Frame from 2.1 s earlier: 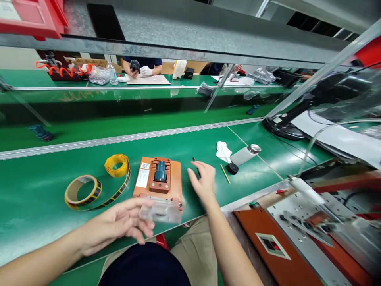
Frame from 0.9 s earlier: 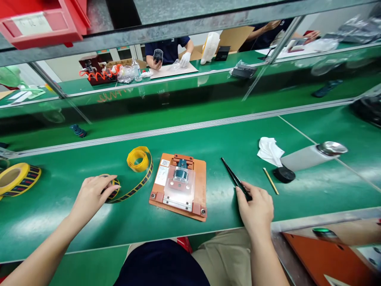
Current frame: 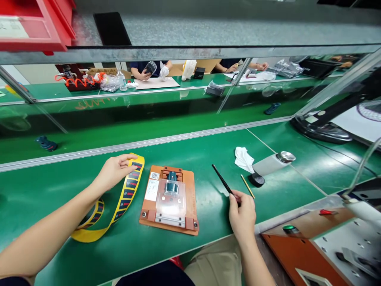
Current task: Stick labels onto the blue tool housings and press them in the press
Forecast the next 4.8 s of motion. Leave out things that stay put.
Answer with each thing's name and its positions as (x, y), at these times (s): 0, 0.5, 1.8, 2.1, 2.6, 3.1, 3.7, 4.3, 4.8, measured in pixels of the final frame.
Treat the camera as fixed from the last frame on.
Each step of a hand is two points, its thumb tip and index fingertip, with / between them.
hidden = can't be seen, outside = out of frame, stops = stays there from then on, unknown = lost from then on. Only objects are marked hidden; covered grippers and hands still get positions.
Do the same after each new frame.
black tweezers: (226, 184) (184, 175) (196, 168) stops
yellow label strip roll: (129, 189) (115, 222) (125, 200) (127, 197) stops
left hand: (138, 167)/(138, 160) (135, 186)/(132, 186) (136, 168)/(126, 168) (137, 178)/(131, 170) (168, 225)/(175, 211) (167, 224)/(174, 211) stops
right hand: (230, 193)/(231, 193) (171, 179)/(174, 174) (181, 174)/(184, 173) stops

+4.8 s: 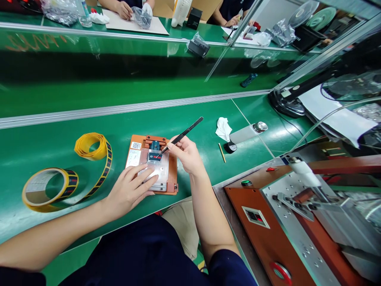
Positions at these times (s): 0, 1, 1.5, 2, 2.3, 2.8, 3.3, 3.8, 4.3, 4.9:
clear hinged jig lid: (155, 168) (155, 168) (152, 215) (152, 210) (150, 210) (149, 209) stops
black tweezers: (183, 134) (213, 140) (195, 154) stops
blue tool housing: (155, 152) (155, 152) (155, 152) (155, 152) (155, 152) (154, 152) (166, 156) (199, 165) (194, 163) (176, 161)
left hand: (149, 188)/(159, 177) (159, 181)/(156, 150) (144, 215)/(153, 227) (147, 217)/(161, 212) (148, 217)/(161, 211) (147, 223)/(160, 213) (160, 146)/(157, 129) (203, 153)/(200, 140) (202, 154)/(199, 141) (187, 142)/(178, 151)
right hand: (167, 144)/(170, 143) (196, 141)/(198, 139) (191, 160)/(194, 150) (161, 160)/(152, 155) (160, 164)/(151, 159) (159, 151)/(156, 145) (159, 171)/(169, 150) (202, 176)/(197, 168) (202, 160)/(197, 168) (187, 164)/(173, 166)

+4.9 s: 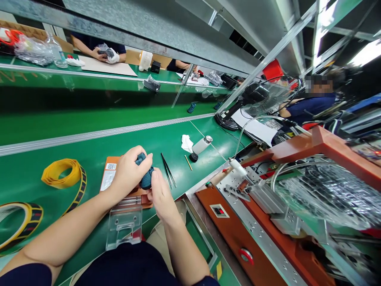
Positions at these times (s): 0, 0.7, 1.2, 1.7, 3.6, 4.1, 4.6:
blue tool housing: (145, 171) (158, 161) (158, 164) (167, 171) (193, 216) (198, 220) (192, 210)
left hand: (152, 154)/(146, 162) (156, 151)/(156, 145) (168, 167)/(164, 152) (170, 168)/(170, 161) (199, 223)/(211, 220) (204, 231)/(216, 226) (199, 219)/(214, 216)
right hand: (153, 171)/(145, 176) (152, 176)/(164, 158) (160, 179)/(167, 161) (167, 184)/(181, 170) outside outside outside

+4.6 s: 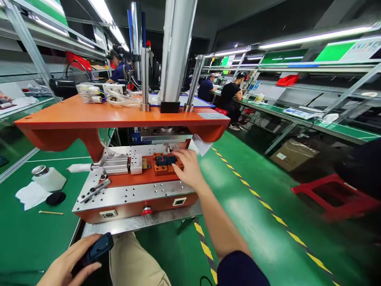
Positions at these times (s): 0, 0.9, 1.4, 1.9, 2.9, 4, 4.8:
black tweezers: (13, 277) (13, 277) (13, 277) (13, 277) (9, 278) outside outside
blue tool housing: (98, 249) (165, 163) (164, 162) hidden hidden hidden hidden
blue tool housing: (166, 160) (218, 176) (177, 200) (94, 247) hidden hidden hidden
left hand: (93, 260)/(100, 236) (177, 169)/(171, 154) (80, 210)/(84, 196) outside/(76, 245) unknown
right hand: (173, 164)/(170, 155) (216, 182)/(217, 175) unknown

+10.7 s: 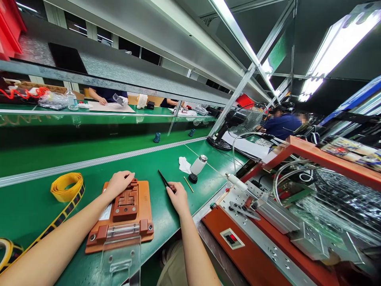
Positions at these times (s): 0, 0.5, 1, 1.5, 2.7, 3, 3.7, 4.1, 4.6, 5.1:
clear hinged jig lid: (120, 262) (120, 262) (120, 262) (120, 262) (120, 262) (120, 262) (120, 262) (120, 262) (125, 205) (126, 212)
yellow label strip roll: (69, 203) (69, 203) (69, 203) (69, 203) (69, 203) (69, 203) (69, 203) (69, 203) (69, 203) (58, 217)
blue tool housing: (157, 137) (157, 137) (157, 137) (157, 137) (148, 142) (127, 161) (131, 178) (126, 193) stops
left hand: (134, 173)/(132, 182) (134, 173)/(130, 182) (134, 173)/(131, 182) (134, 174)/(131, 183) (136, 174)/(134, 180) (126, 156)/(133, 158) (113, 172)/(118, 173) (90, 267)/(96, 260) (112, 197)/(121, 193) (92, 176)/(89, 178)
right hand: (168, 187)/(167, 184) (168, 187)/(167, 184) (169, 187)/(167, 184) (170, 180)/(171, 177) (148, 142)/(148, 140) (130, 151)/(132, 152) (126, 193)/(128, 167) (118, 215)/(120, 181) (167, 189)/(171, 183) (172, 192)/(171, 191)

